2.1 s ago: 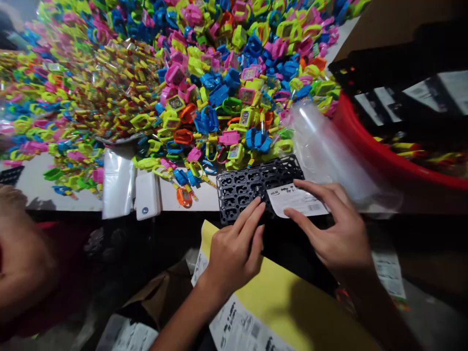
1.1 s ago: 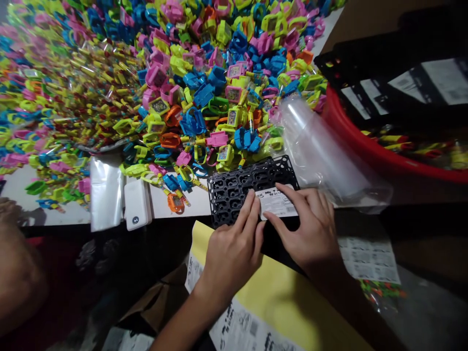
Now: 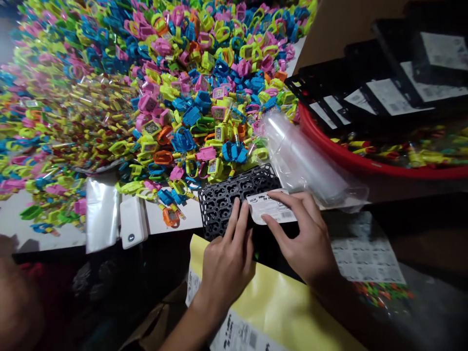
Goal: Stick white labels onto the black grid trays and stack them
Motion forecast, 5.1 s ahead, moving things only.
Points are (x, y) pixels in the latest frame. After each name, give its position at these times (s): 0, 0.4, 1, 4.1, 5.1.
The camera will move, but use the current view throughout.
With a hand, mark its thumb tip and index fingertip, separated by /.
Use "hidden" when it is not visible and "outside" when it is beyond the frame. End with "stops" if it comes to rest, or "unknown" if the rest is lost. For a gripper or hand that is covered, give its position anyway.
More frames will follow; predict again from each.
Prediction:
yellow label backing sheet: (274, 310) (274, 310) (274, 310) hidden (282, 283)
white printed label: (272, 207) (266, 208) (265, 208) (364, 250) hidden
left hand: (245, 234)/(247, 202) (243, 236)/(248, 206) (246, 236)/(254, 209) unknown

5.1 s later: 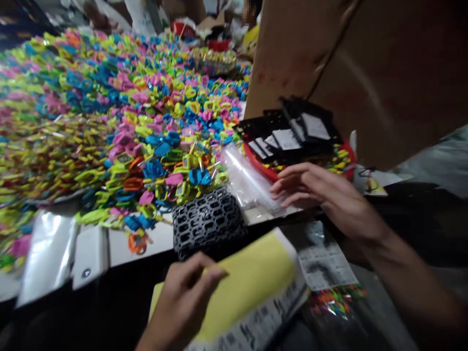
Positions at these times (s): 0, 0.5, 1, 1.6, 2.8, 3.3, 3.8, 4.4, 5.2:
yellow label backing sheet: (238, 291) (228, 303) (241, 296) (231, 331) (225, 324) (241, 324) (234, 331) (231, 307) (232, 287)
white printed label: hidden hidden hidden hidden (245, 276) (260, 291) (238, 245) (225, 217) (224, 217)
left hand: (214, 260)/(211, 282) (199, 249)/(203, 253) (225, 285)/(221, 250) (214, 276)/(223, 278) (206, 265)/(208, 278) (208, 266)/(210, 285) (208, 266)/(209, 280) (211, 261)/(219, 255) (213, 253)/(219, 252)
right hand: (299, 180)/(279, 182) (260, 271)/(253, 248) (260, 251)/(256, 236) (251, 268)/(228, 263) unknown

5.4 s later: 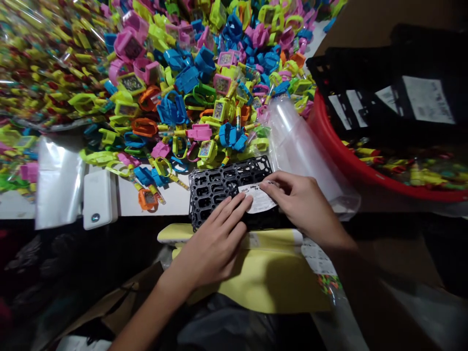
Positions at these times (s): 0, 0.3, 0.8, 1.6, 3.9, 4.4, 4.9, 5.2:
yellow label backing sheet: (249, 268) (249, 268) (249, 268) (249, 268) (249, 268) (249, 268) (276, 258) (288, 271)
black grid tray: (234, 192) (234, 192) (234, 192) (234, 192) (392, 50) (414, 76) stops
white printed label: (258, 197) (257, 199) (260, 198) (264, 200) (447, 103) (465, 80) stops
left hand: (236, 240)/(244, 235) (228, 245)/(243, 239) stops
right hand: (260, 184)/(261, 191) (262, 181)/(262, 189) (268, 183)/(267, 182) (296, 181)/(289, 158) unknown

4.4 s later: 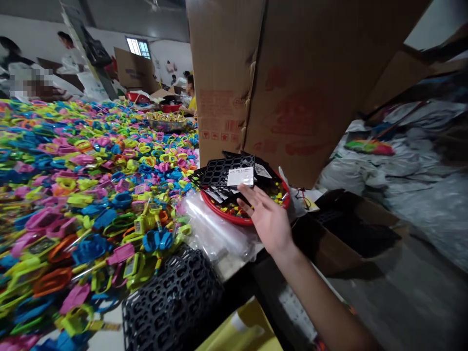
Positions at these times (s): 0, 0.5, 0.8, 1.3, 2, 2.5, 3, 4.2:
yellow label backing sheet: (245, 331) outside outside outside outside outside outside outside
right hand: (255, 193)/(253, 190) (217, 313)/(202, 312) (229, 258)/(226, 257) (198, 327)/(197, 338) outside outside outside outside

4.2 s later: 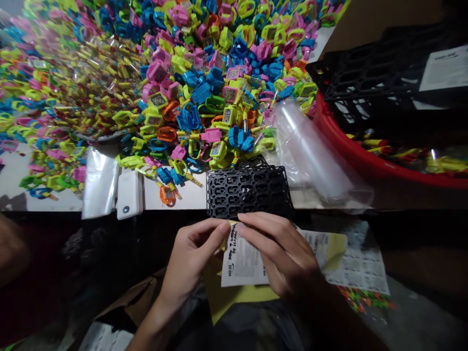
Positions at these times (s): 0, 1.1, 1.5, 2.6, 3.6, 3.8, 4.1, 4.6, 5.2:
yellow label backing sheet: (263, 269) (264, 249) (262, 249) (279, 249) (279, 249) (279, 249) (279, 249) (259, 245) (259, 251)
black grid tray: (249, 193) (249, 193) (249, 193) (249, 193) (266, 185) (381, 68) outside outside outside
white printed label: (240, 257) (354, 245) (283, 204) (271, 202) (295, 190) (456, 108) outside outside outside
left hand: (233, 224)/(239, 227) (216, 210)/(214, 213) (241, 228)/(248, 225) (245, 227)/(253, 228) unknown
right hand: (264, 240)/(235, 230) (366, 250)/(350, 232) (275, 207)/(298, 194) (288, 193)/(308, 175) (336, 161)/(315, 168) unknown

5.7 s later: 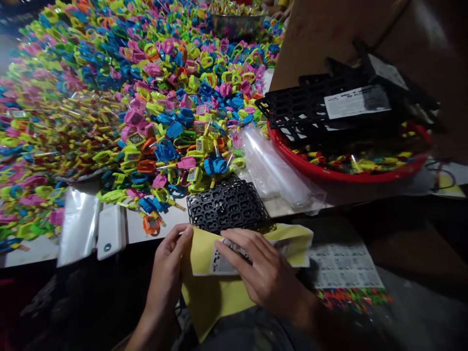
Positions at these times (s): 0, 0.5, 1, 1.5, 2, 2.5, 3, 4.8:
yellow label backing sheet: (238, 271) (246, 276) (235, 275) stops
black grid tray: (227, 208) (227, 208) (227, 208) (227, 208) (227, 208) (227, 208) (227, 208) (219, 164)
white printed label: (228, 257) (240, 229) (248, 209) (243, 212) (242, 212) (238, 211) (238, 211) (241, 183)
left hand: (195, 229)/(194, 231) (204, 241)/(208, 244) (220, 246)/(227, 244) (225, 240)/(230, 239) stops

